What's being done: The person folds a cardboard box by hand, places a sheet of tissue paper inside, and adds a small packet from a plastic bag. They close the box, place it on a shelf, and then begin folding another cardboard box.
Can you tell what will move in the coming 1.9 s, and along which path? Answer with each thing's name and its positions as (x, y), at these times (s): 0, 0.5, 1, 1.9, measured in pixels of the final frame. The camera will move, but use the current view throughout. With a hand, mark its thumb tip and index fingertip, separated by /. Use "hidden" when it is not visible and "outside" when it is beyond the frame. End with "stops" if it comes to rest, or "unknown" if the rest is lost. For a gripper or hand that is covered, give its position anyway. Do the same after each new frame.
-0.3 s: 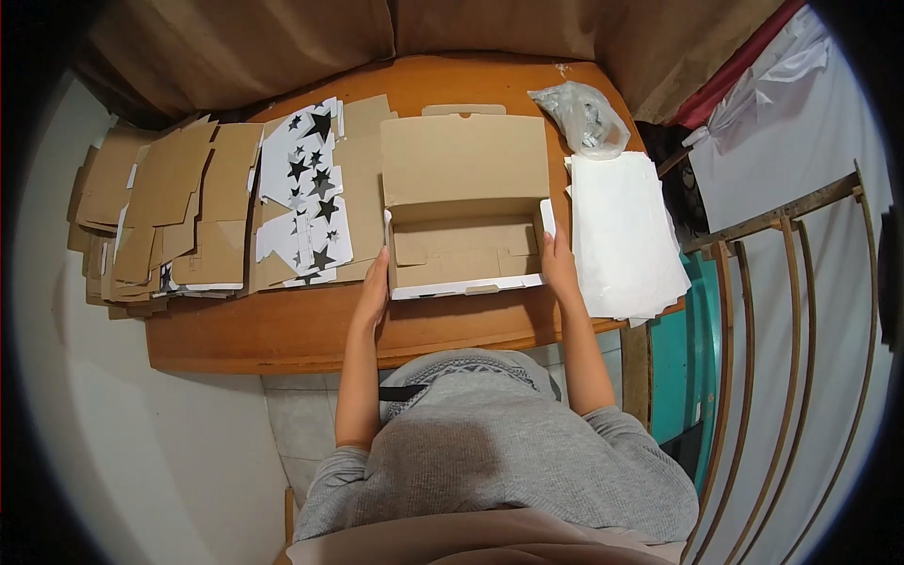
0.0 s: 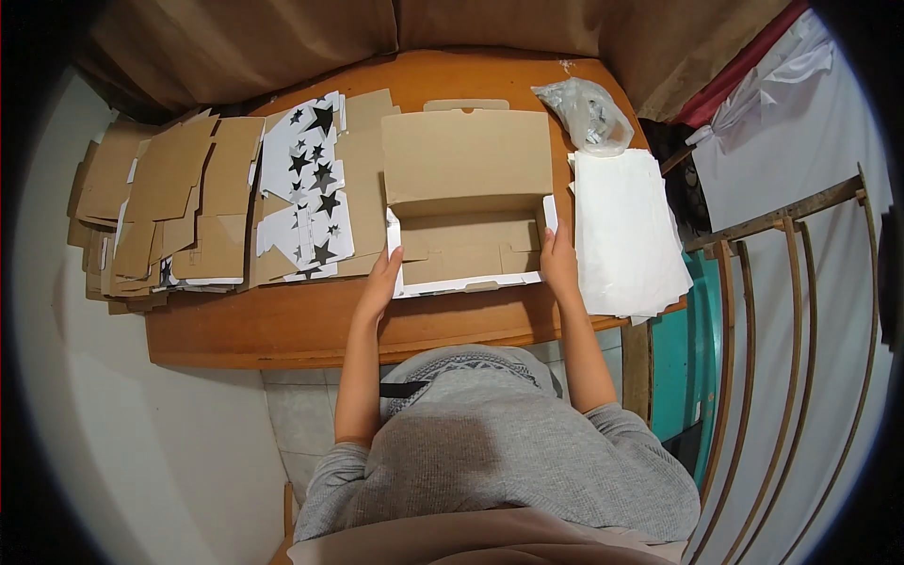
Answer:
left hand: (400, 246)/(397, 239) (394, 247)/(392, 247) (400, 247)/(384, 236) (592, 311)/(592, 295)
right hand: (549, 228)/(557, 213) (550, 231)/(556, 232) (559, 236)/(570, 217) (633, 329)/(641, 309)

